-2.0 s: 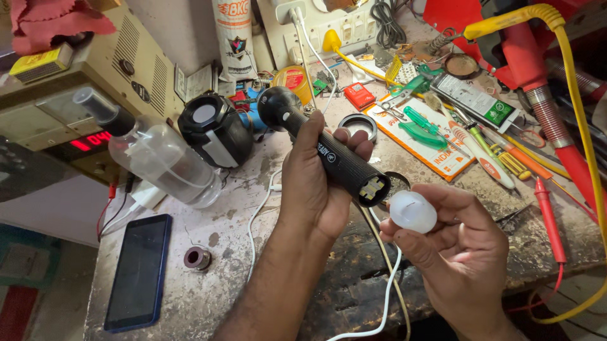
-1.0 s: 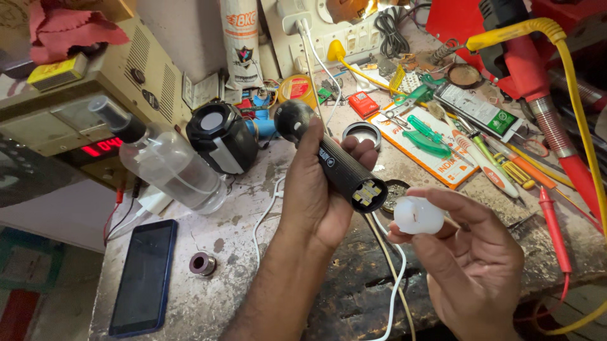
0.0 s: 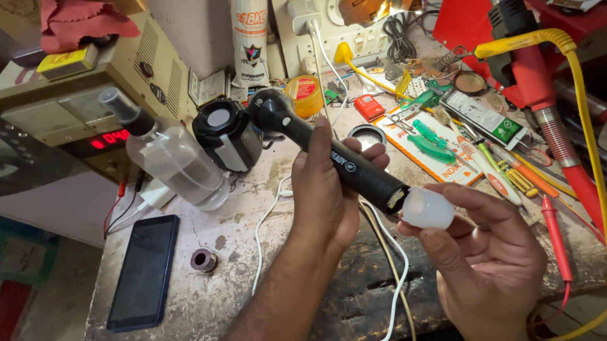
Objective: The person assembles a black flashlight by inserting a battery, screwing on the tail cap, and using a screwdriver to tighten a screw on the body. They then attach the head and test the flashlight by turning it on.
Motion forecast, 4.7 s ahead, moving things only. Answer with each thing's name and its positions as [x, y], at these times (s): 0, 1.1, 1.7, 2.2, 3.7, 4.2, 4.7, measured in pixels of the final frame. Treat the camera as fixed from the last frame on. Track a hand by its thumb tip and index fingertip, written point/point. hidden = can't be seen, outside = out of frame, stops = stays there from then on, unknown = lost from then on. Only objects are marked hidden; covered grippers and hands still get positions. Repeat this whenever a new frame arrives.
black flashlight: [329, 152] [333, 150] [323, 145] [315, 147] [344, 124] [326, 128] [319, 134]
white translucent tail cap: [427, 209] [426, 219] [423, 219] [418, 221] [395, 257] [390, 254] [389, 252]
left hand: [316, 121]/[343, 143] [334, 127]/[341, 138] [334, 130]/[336, 139] [331, 133]/[333, 142] [365, 139]/[366, 139] [326, 128]/[347, 144] [322, 128]/[343, 143]
right hand: [427, 234]/[450, 193] [421, 240]/[454, 217] [415, 243]/[440, 220] [415, 241]/[430, 219] [424, 218]/[377, 230] [357, 243]/[380, 237] [358, 235]/[383, 227]

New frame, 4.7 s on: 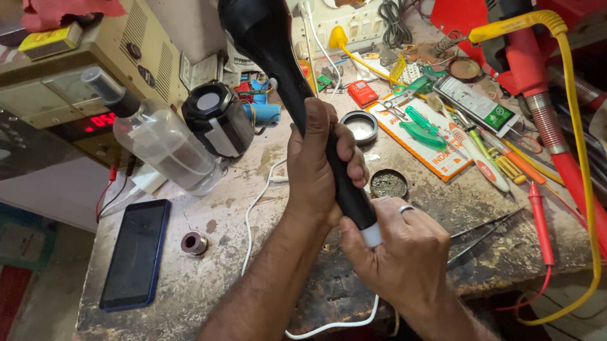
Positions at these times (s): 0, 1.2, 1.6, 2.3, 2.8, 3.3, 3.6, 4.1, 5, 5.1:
black flashlight: [305, 114] [245, 130] [241, 137] [246, 134] [240, 139] [238, 142] [232, 146] [249, 136] [264, 141] [264, 141]
white translucent tail cap: [373, 235] [288, 226] [283, 234] [285, 237] [291, 239] [292, 241] [295, 241] [305, 228] [310, 230] [310, 230]
green-handled screwdriver: [425, 123] [411, 115] [340, 166] [345, 177] [332, 208] [341, 210] [335, 228] [394, 167] [362, 209] [361, 211]
left hand: [308, 107]/[331, 124] [215, 118]/[263, 132] [233, 117]/[264, 143] [259, 127]/[269, 147] [237, 125]/[260, 142] [227, 125]/[259, 144] [214, 126]/[251, 143] [278, 134]/[278, 146] [295, 146]/[290, 153] [295, 146]/[289, 154]
right hand: [343, 218]/[369, 211] [412, 124]/[414, 101] [329, 177]/[320, 167] [319, 194]/[318, 190] [310, 220]/[307, 210] [313, 222]/[310, 204] [309, 244]/[303, 205] [375, 174]/[379, 158] [356, 214]/[374, 189] [355, 215]/[372, 190]

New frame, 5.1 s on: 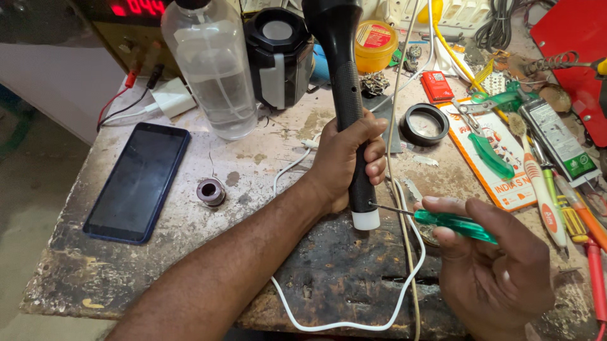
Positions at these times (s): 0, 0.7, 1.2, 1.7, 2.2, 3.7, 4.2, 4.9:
black flashlight: [348, 102] [348, 102] [353, 100] [352, 98] [352, 97] [358, 98] stops
green-handled screwdriver: [441, 221] [437, 223] [436, 206] [443, 204] [448, 203] [449, 195] stops
left hand: [385, 120]/[369, 128] [386, 121]/[369, 129] [389, 123]/[372, 129] [391, 119]/[375, 123] [391, 119]/[374, 126] [394, 113]/[377, 127] [399, 114]/[379, 128] [392, 120]/[380, 129]
right hand: [442, 225]/[483, 205] [437, 224]/[469, 197] [426, 211]/[458, 168] [434, 208]/[479, 158] [437, 211]/[476, 156] [456, 200]/[505, 142] [449, 198]/[489, 139] [448, 203]/[494, 144]

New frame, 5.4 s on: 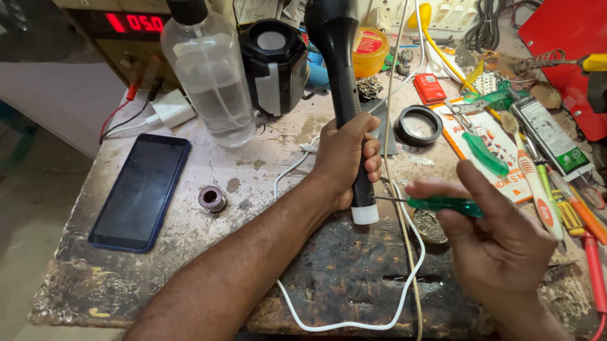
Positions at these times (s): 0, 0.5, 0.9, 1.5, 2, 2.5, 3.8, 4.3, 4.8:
black flashlight: [346, 102] [369, 100] [377, 100] [375, 109] [372, 116] [359, 118] stops
white translucent tail cap: [365, 214] [360, 216] [363, 216] [360, 219] [358, 218] [353, 216] [351, 223] stops
green-handled screwdriver: [434, 204] [398, 200] [415, 209] [392, 206] [407, 206] [536, 257] [471, 251] [451, 285] [425, 315]
left hand: [376, 118]/[367, 131] [384, 118]/[377, 120] [390, 110]/[386, 126] [386, 115]/[384, 132] [388, 118]/[385, 123] [379, 108]/[375, 120] [395, 134]/[380, 129] [393, 134]/[380, 131] [390, 134]/[375, 130]
right hand: [442, 205]/[470, 157] [434, 221]/[412, 197] [422, 222]/[406, 199] [422, 223]/[405, 202] [425, 218]/[413, 203] [523, 266]/[556, 242] [457, 267]/[484, 217] [434, 280]/[412, 256] [433, 299]/[402, 268]

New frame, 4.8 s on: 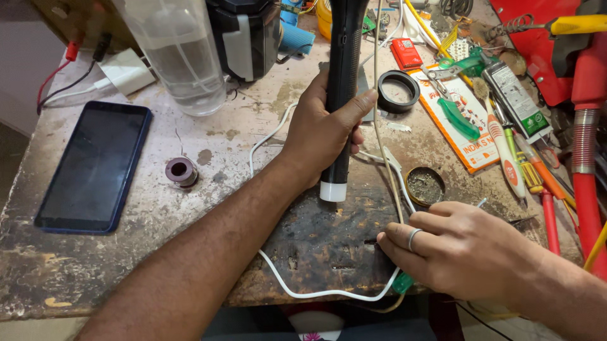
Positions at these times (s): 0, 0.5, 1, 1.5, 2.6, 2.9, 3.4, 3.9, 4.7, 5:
green-handled screwdriver: [408, 278] [391, 283] [393, 254] [410, 257] [494, 150] [478, 143] stops
dark metal tweezers: [522, 222] [522, 222] [522, 222] [522, 222] [522, 222] [492, 235] [505, 260] [442, 232] [434, 178] [519, 124]
left hand: [374, 93]/[357, 91] [372, 92]/[356, 88] [369, 94]/[352, 90] [370, 94]/[353, 90] [376, 93]/[355, 96] [372, 94]/[354, 97] [369, 94]/[352, 96] [368, 93]/[353, 91] [371, 83]/[352, 89] [354, 60]/[345, 65]
right hand: [415, 262]/[385, 234] [404, 263]/[392, 248] [385, 258]/[381, 226] [414, 234]/[396, 203] [480, 170]/[485, 133] [494, 247]/[486, 224] [489, 266]/[476, 222] [408, 245]/[410, 232] [406, 189]/[407, 172] [498, 147]/[508, 143]

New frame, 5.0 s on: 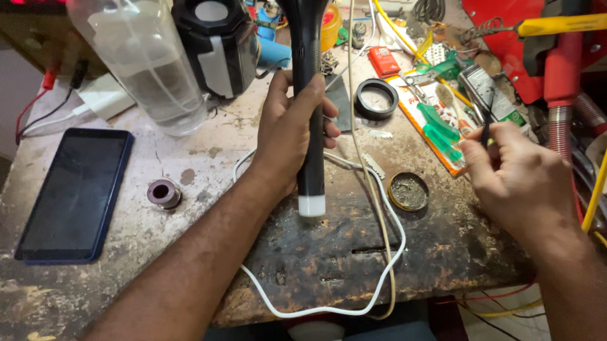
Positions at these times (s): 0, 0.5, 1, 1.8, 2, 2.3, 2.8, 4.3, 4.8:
black flashlight: [307, 87] [305, 94] [317, 117] [323, 125] [322, 126] [322, 126] [334, 131] stops
white translucent tail cap: [311, 206] [315, 225] [311, 253] [324, 254] [328, 252] [326, 255] [333, 260] [333, 256] [333, 255]
green-handled screwdriver: [445, 145] [445, 145] [445, 145] [445, 145] [445, 145] [445, 145] [460, 107] [404, 6] hidden
dark metal tweezers: [487, 123] [400, 137] stops
left hand: [321, 75]/[315, 79] [310, 67]/[317, 80] [319, 96]/[331, 88] [312, 85]/[336, 103] [311, 88]/[331, 106] [332, 113]/[330, 102] [362, 135]/[349, 94] [358, 129]/[346, 106] [358, 130]/[345, 93]
right hand: [470, 147]/[481, 142] [373, 200]/[377, 191] [368, 175]/[372, 171] [335, 111]/[330, 113] [338, 109]/[330, 96] [451, 111]/[443, 96] [436, 143]/[442, 111] [396, 100]/[443, 47] [401, 86]/[417, 14]

